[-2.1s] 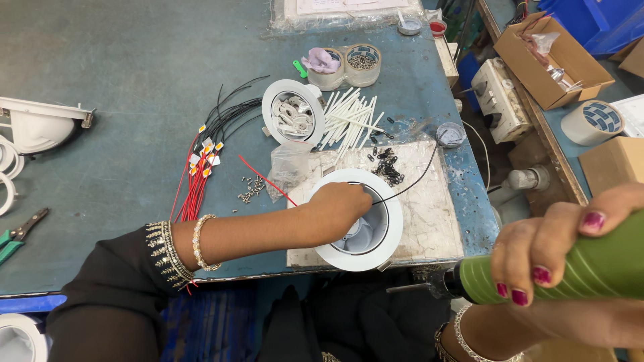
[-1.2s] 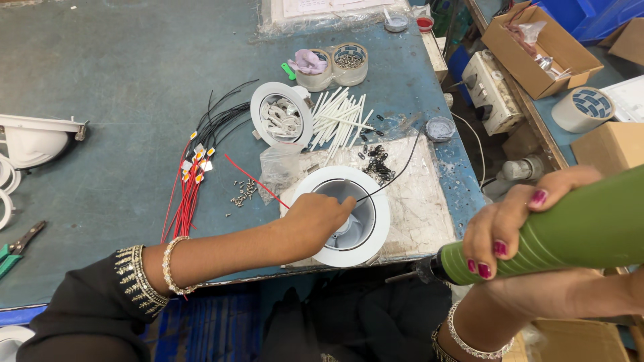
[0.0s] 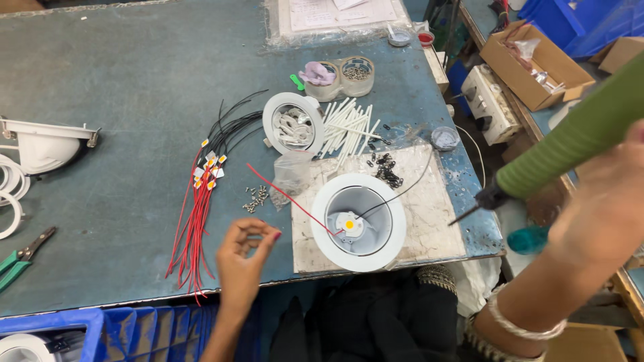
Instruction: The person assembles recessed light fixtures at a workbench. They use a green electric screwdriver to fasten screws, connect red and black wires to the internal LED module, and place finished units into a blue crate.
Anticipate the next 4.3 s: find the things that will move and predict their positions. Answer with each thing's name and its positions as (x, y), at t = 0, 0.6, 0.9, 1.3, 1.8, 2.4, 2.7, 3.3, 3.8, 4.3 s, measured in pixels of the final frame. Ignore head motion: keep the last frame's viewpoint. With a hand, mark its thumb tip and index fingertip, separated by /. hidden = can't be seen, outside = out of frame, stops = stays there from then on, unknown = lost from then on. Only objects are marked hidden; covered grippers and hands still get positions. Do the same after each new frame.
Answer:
green electric screwdriver: (574, 136) (530, 37) (530, 37) (530, 37) (530, 37) (546, 90) (547, 218) (472, 234) (489, 226) (509, 168)
left hand: (277, 234)/(266, 225) (282, 226)/(275, 222) (283, 226)/(276, 222) (284, 227)/(278, 223) (284, 226)/(279, 221) (281, 227)/(274, 214) (307, 264)/(305, 249) (326, 293)/(313, 259) (332, 278)/(338, 239) (335, 215)/(371, 180)
right hand: (603, 154)/(579, 142) (352, 237)/(347, 213) (352, 236)/(350, 216) (351, 233)/(350, 214) (347, 228)/(352, 212) (590, 93)/(540, 95) (630, 169)/(614, 195) (609, 250)/(483, 221) (636, 255)/(499, 207) (586, 211)/(468, 166)

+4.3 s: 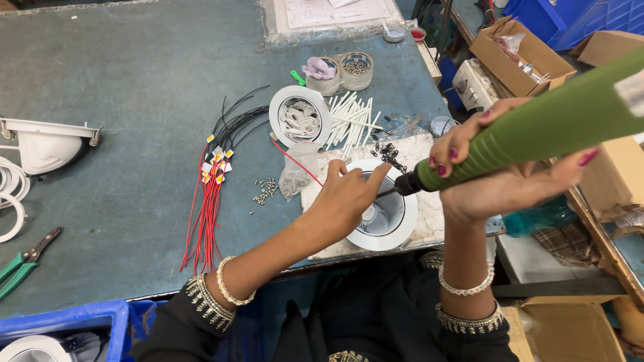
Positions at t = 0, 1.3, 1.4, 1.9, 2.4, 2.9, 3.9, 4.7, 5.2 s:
green electric screwdriver: (533, 131) (487, 130) (483, 129) (433, 126) (433, 137) (438, 136) (489, 143) (560, 81) (514, 104)
left hand: (352, 199)/(386, 163) (336, 233)/(358, 206) (313, 233)/(328, 217) (348, 188)/(349, 165) (351, 196)/(351, 166) (350, 197)/(351, 164) (349, 202)/(350, 168) (365, 244)/(330, 206) (345, 207)/(350, 162)
right hand: (598, 167)/(486, 139) (510, 160)/(432, 141) (508, 158)/(428, 139) (433, 160)/(398, 136) (374, 158)/(390, 148) (376, 158)/(390, 147) (426, 159)/(442, 152) (490, 99)/(489, 95) (468, 203)/(473, 192)

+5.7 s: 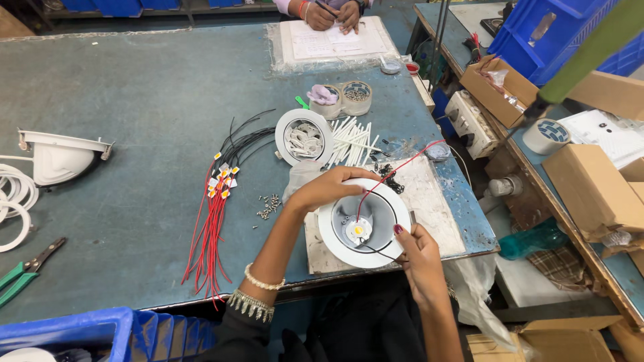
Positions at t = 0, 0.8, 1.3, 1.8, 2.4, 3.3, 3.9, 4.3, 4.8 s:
white recessed light fixture with wired LED: (364, 222) (342, 225) (346, 222) (353, 225) (360, 219) (365, 219) (354, 220) (354, 220) (361, 218)
left hand: (363, 194)/(382, 181) outside/(487, 324) (299, 215)/(294, 182) (324, 218)/(327, 205) (330, 210)/(326, 200) (334, 208)/(327, 201) (324, 214)/(323, 206) (325, 214)/(323, 206) (329, 212)/(328, 204)
right hand: (399, 229)/(396, 233) (378, 257)/(375, 248) (396, 239)/(407, 219) (380, 170)/(368, 153) (350, 217)/(352, 211) (348, 214)/(358, 214) (376, 215)/(369, 207) (348, 216)/(361, 217) (349, 214)/(353, 211)

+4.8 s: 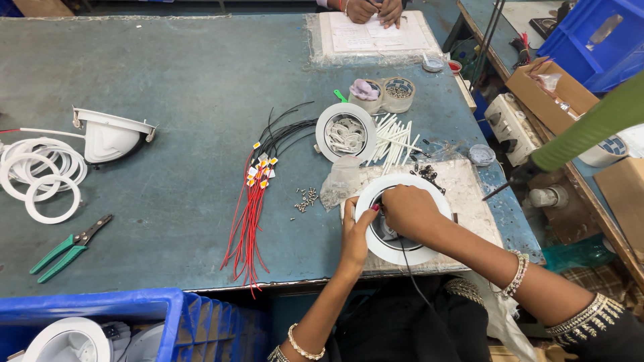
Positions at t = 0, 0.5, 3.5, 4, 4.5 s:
white recessed light fixture with wired LED: (404, 219) (406, 217) (375, 189) (407, 223) (409, 224)
left hand: (373, 210)/(370, 202) (376, 208)/(373, 200) (378, 207)/(370, 190) (375, 218)/(366, 198) (377, 216)/(359, 190)

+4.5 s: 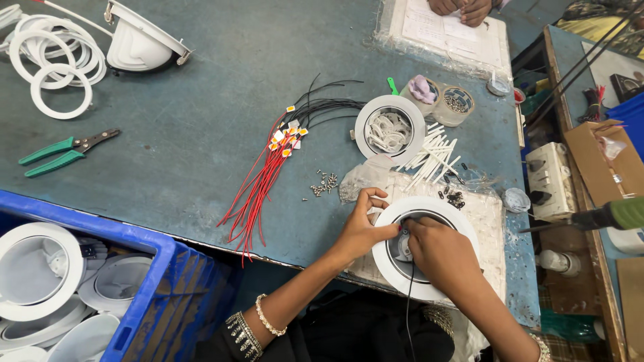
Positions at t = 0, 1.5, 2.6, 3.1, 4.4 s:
white recessed light fixture with wired LED: (425, 248) (427, 248) (430, 249) (440, 248) (448, 265)
left hand: (395, 230)/(385, 196) (397, 230)/(385, 197) (405, 228)/(395, 197) (411, 230)/(403, 203) (425, 242)/(424, 205)
right hand: (412, 237)/(408, 225) (413, 237)/(409, 227) (417, 236)/(417, 228) (422, 236)/(419, 228) (457, 238)/(478, 212)

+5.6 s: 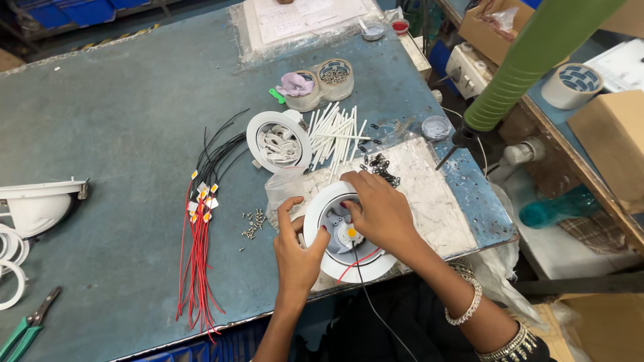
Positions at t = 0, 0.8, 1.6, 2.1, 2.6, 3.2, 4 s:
left hand: (322, 229)/(300, 199) (320, 228)/(298, 198) (326, 228)/(306, 197) (326, 225)/(302, 202) (325, 225)/(300, 203) (325, 223)/(303, 207) (327, 222)/(310, 207)
right hand: (345, 206)/(345, 181) (344, 211)/(337, 200) (350, 224)/(342, 214) (349, 223)/(340, 211) (346, 221)/(339, 211) (348, 224)/(344, 212) (344, 220)/(339, 214)

